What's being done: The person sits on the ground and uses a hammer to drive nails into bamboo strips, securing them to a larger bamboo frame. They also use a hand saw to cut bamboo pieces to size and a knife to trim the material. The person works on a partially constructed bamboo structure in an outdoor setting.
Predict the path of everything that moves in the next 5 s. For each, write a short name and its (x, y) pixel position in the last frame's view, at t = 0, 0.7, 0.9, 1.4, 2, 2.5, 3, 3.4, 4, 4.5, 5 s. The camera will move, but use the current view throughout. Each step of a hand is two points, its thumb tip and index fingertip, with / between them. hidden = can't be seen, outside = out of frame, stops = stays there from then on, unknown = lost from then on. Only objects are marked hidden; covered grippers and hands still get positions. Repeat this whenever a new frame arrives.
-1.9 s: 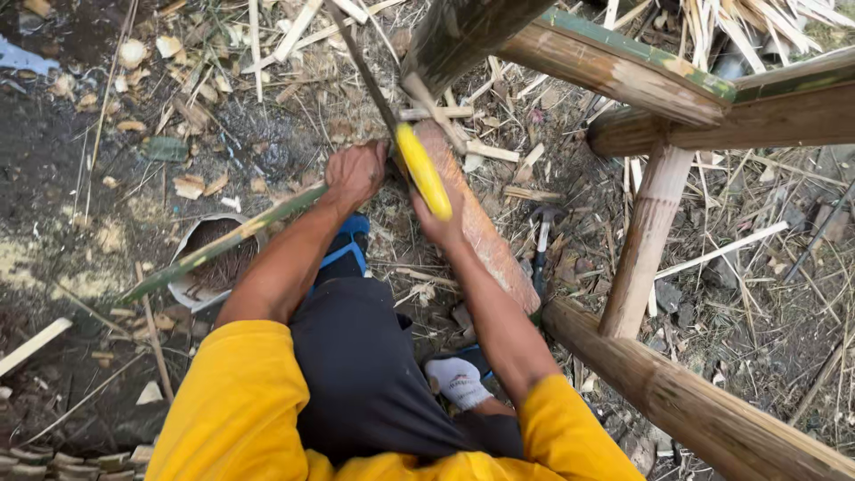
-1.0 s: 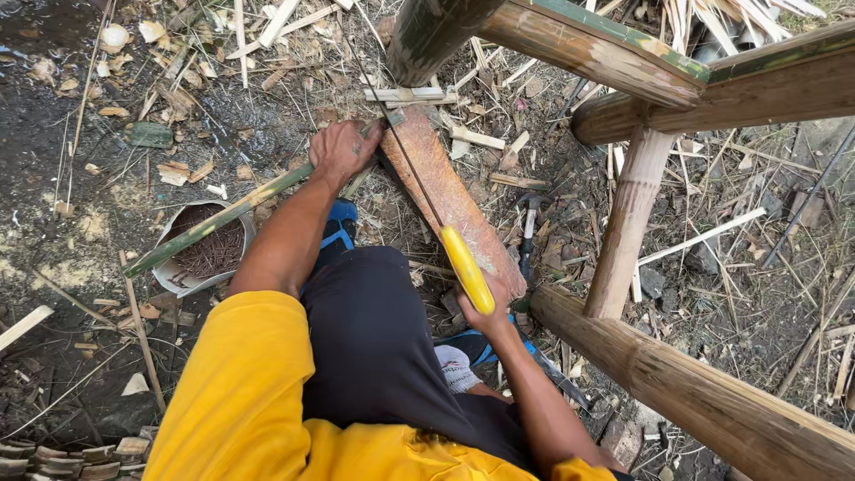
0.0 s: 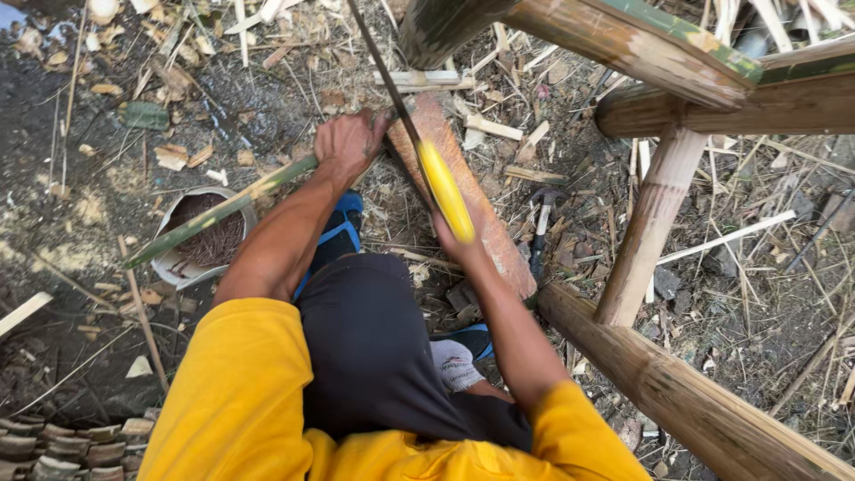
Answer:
hand saw with yellow handle: (409, 127) (341, 98) (406, 118) (397, 178) (412, 206) (376, 122) (375, 116) (503, 303) (497, 188) (476, 171) (476, 171)
green bamboo strip: (261, 188) (192, 164) (104, 53) (243, 164) (246, 180) (252, 179) (237, 188) (201, 177) (231, 203) stops
claw hammer: (541, 227) (541, 227) (541, 227) (541, 227) (541, 227) (541, 227) (541, 227) (541, 227) (541, 227) (520, 220) (543, 202)
left hand: (385, 121)/(365, 135) (221, 104)/(231, 110) (85, 28)/(83, 14) (224, 169)/(239, 160) (370, 119)/(362, 125) (370, 120)/(360, 120) (369, 115)/(363, 119) (325, 103)/(320, 97) (225, 215)/(211, 213) (195, 282)/(187, 278) (289, 156)/(293, 155)
right hand: (435, 210)/(438, 206) (415, 192)/(427, 186) (445, 209)/(449, 200) (435, 256)/(439, 250) (448, 288)/(448, 277) (412, 217)/(412, 213) (411, 204)/(416, 201) (577, 401)/(575, 384) (470, 223)/(484, 219) (522, 233)/(534, 230) (541, 215)/(546, 223)

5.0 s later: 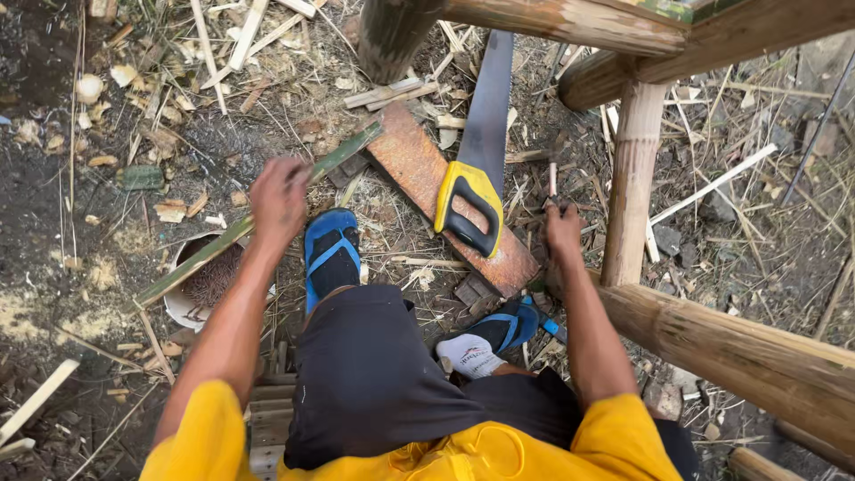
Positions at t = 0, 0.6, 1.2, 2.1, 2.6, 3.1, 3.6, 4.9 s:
green bamboo strip: (261, 215) (270, 201) (269, 208) (280, 219) (280, 219) (280, 219) (280, 219) (337, 188)
claw hammer: (553, 187) (447, 166) (429, 179) (444, 211) (475, 232) (465, 242) (472, 242) (415, 182)
left hand: (303, 173)/(307, 171) (383, 125)/(383, 120) (380, 129)/(382, 125) (276, 255)/(275, 247) (257, 279)/(246, 279) (246, 292)/(240, 294) (293, 233)/(291, 227) (375, 155)/(371, 147)
right hand: (553, 200)/(558, 207) (456, 199)/(453, 183) (430, 204)/(432, 186) (446, 231)/(451, 221) (474, 249)/(478, 249) (462, 261)/(467, 262) (466, 260)/(472, 261) (424, 205)/(430, 204)

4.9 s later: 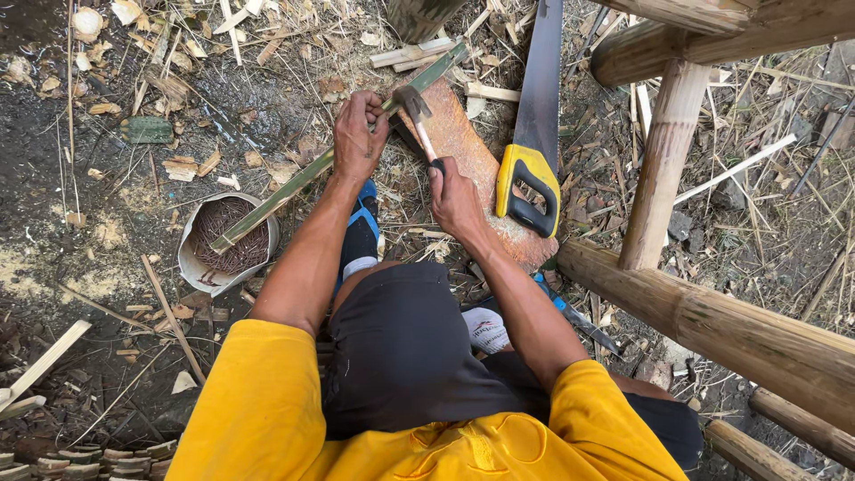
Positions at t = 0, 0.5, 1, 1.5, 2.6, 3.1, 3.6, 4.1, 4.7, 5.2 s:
green bamboo strip: (341, 150) (336, 148) (336, 146) (336, 144) (333, 141) (331, 143) (331, 150) (329, 156) (335, 177) (335, 177)
claw hammer: (426, 142) (428, 138) (433, 139) (423, 136) (451, 162) (425, 149) (429, 138) (454, 153) (461, 176) (463, 178)
left hand: (380, 115)/(376, 106) (376, 113)/(371, 96) (374, 106)/(374, 91) (374, 111)/(371, 91) (378, 90)/(383, 89) (383, 98)/(387, 90) (388, 102)/(386, 95) (359, 145)/(360, 130) (260, 259)/(242, 257) (256, 254)/(247, 259)
right hand: (433, 168)/(438, 168) (433, 162)/(439, 166) (439, 170)/(439, 164) (438, 164)/(443, 164) (452, 190)/(456, 191) (432, 171)/(436, 169) (437, 163)/(441, 168) (457, 182)/(463, 185) (462, 202)/(465, 206) (463, 202)/(465, 210)

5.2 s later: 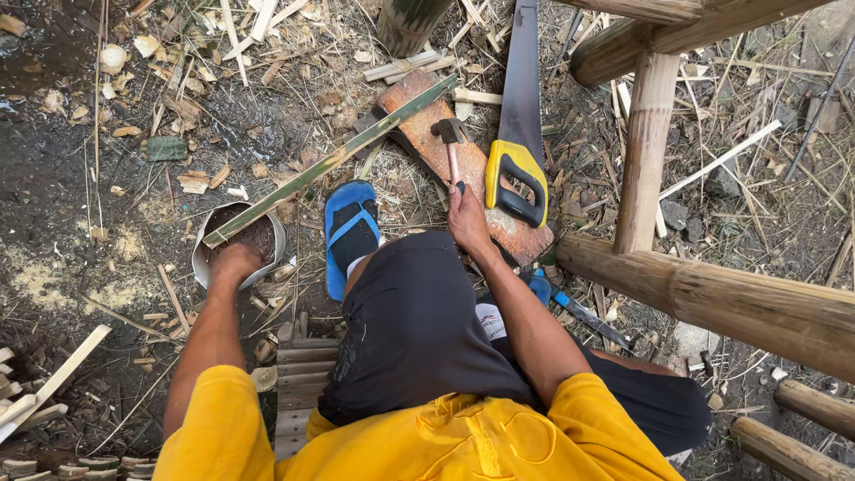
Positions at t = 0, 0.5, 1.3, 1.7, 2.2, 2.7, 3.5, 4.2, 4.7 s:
green bamboo strip: (333, 160) (333, 160) (383, 111) (401, 95) (400, 97) (402, 94) stops
claw hammer: (453, 164) (459, 164) (450, 160) (441, 142) (437, 140) (445, 131) (433, 137) (439, 126) (439, 125)
left hand: (262, 249)/(253, 255) (229, 250)/(237, 243) (362, 121)/(363, 121) (383, 104)/(387, 97) (387, 104)/(382, 102) (387, 102)/(384, 98) (389, 103)/(384, 100) (387, 82)/(391, 80) (398, 90)/(402, 87)
right hand: (453, 186)/(456, 195) (456, 186)/(457, 194) (450, 185)/(452, 192) (443, 164)/(446, 172) (439, 165)/(444, 171) (446, 158)/(444, 161) (443, 158)/(447, 159) (442, 148)/(443, 155) (440, 146)/(443, 153)

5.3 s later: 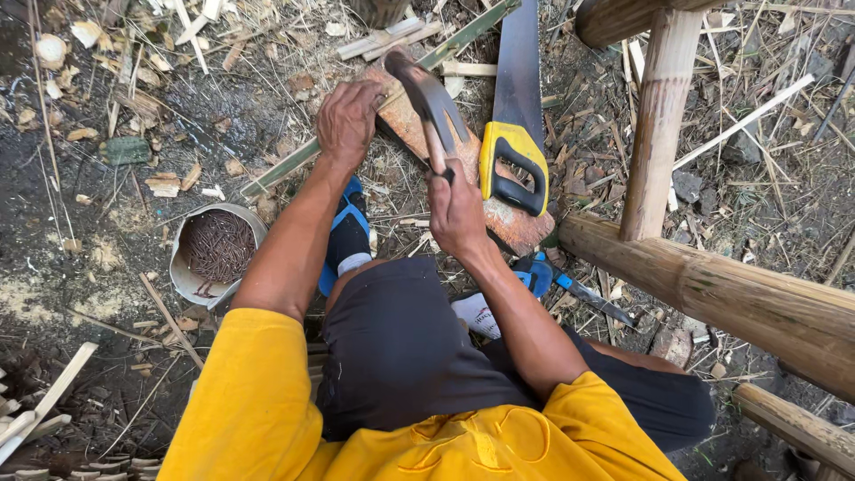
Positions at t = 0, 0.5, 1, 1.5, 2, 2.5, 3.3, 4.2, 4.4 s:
green bamboo strip: (383, 96) (385, 98) (394, 94) (432, 74) stops
claw hammer: (434, 144) (434, 150) (419, 166) (403, 146) (405, 144) (404, 146) (421, 142) stops
left hand: (378, 100)/(381, 92) (375, 103)/(376, 93) (314, 156)/(309, 129) (247, 196)/(246, 195) (243, 262)/(229, 265) (220, 280)/(218, 271) (365, 103)/(364, 96) (360, 91)/(364, 87) (369, 87)/(367, 80)
right hand: (439, 181)/(436, 177) (440, 174)/(440, 164) (425, 191)/(429, 192) (409, 167)/(418, 176) (410, 168)/(417, 177) (411, 172)/(417, 180) (427, 168)/(432, 172) (422, 163)/(427, 170) (423, 162)/(427, 170)

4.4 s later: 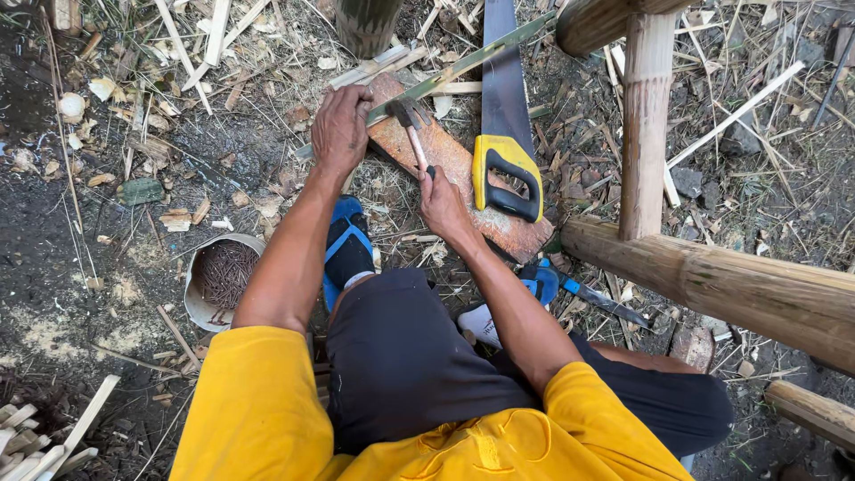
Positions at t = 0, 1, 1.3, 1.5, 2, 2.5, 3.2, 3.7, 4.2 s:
green bamboo strip: (427, 86) (430, 85) (434, 85) (433, 96) (471, 88) (476, 85) (476, 85) (476, 85) (468, 75)
claw hammer: (417, 148) (414, 131) (416, 135) (444, 160) (429, 166) stops
left hand: (368, 103)/(366, 97) (374, 109)/(371, 103) (376, 107)/(375, 97) (339, 148)/(337, 118) (376, 160)/(361, 128) (258, 296)/(244, 295) (237, 292)/(223, 298) (274, 228)/(271, 215) (369, 138)/(368, 133)
right hand: (424, 172)/(428, 180) (420, 159)/(428, 168) (429, 160)/(433, 169) (447, 183)/(449, 188) (436, 190)/(440, 197) (436, 193)/(437, 201) (437, 190)/(441, 198) stops

